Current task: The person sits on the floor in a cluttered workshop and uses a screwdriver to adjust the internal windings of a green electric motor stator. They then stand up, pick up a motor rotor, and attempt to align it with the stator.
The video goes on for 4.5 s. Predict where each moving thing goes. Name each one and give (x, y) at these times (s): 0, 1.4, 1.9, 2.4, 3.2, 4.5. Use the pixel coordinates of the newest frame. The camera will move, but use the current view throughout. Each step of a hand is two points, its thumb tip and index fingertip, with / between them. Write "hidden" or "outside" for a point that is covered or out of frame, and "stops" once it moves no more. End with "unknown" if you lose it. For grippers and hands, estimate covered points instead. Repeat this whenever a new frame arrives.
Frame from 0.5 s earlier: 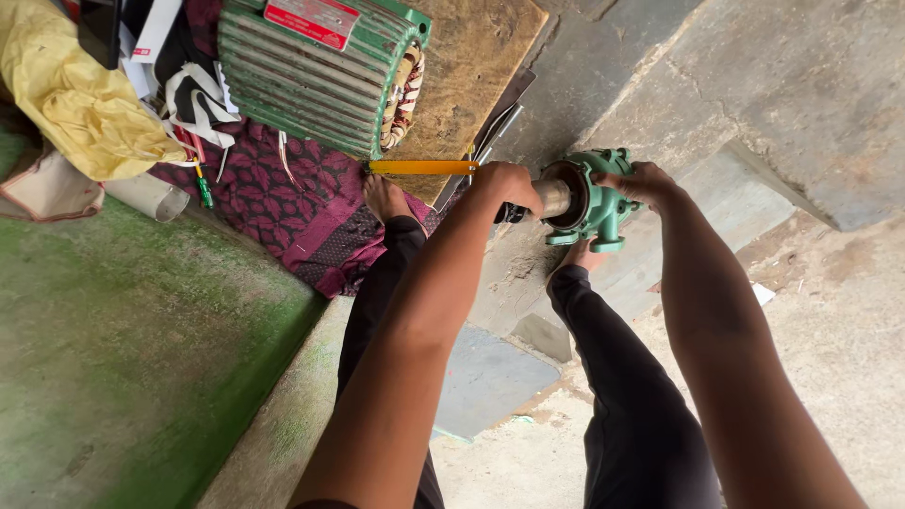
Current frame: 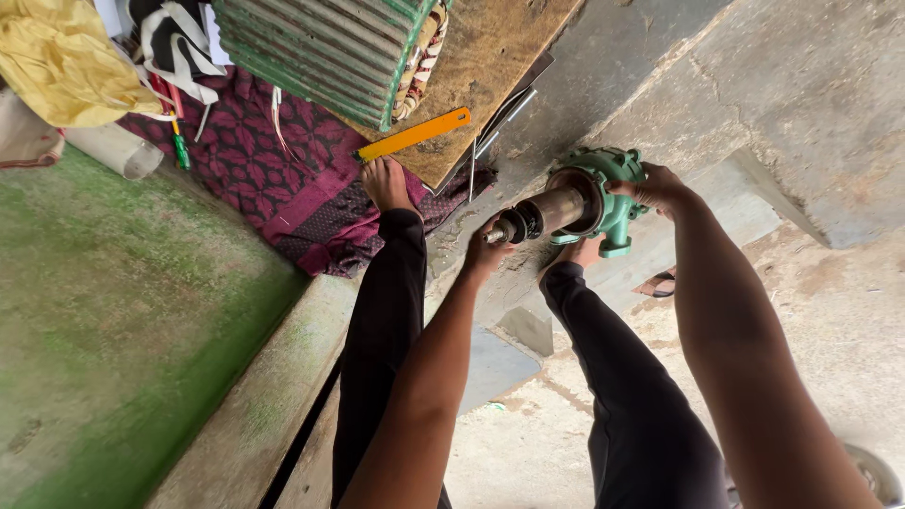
motor rotor with green pump housing: (580, 204) (638, 166) (636, 219) (611, 185) (605, 142) (604, 115)
left hand: (523, 227)/(508, 198) (659, 157)/(647, 120) (627, 188)/(618, 171) (565, 128)/(570, 118) (534, 66)/(537, 62) (587, 85)/(580, 92)
right hand: (608, 191)/(625, 175) (668, 207)/(686, 198) (660, 264)/(710, 255) (638, 232)/(699, 193) (630, 182)/(691, 128) (629, 149)/(684, 79)

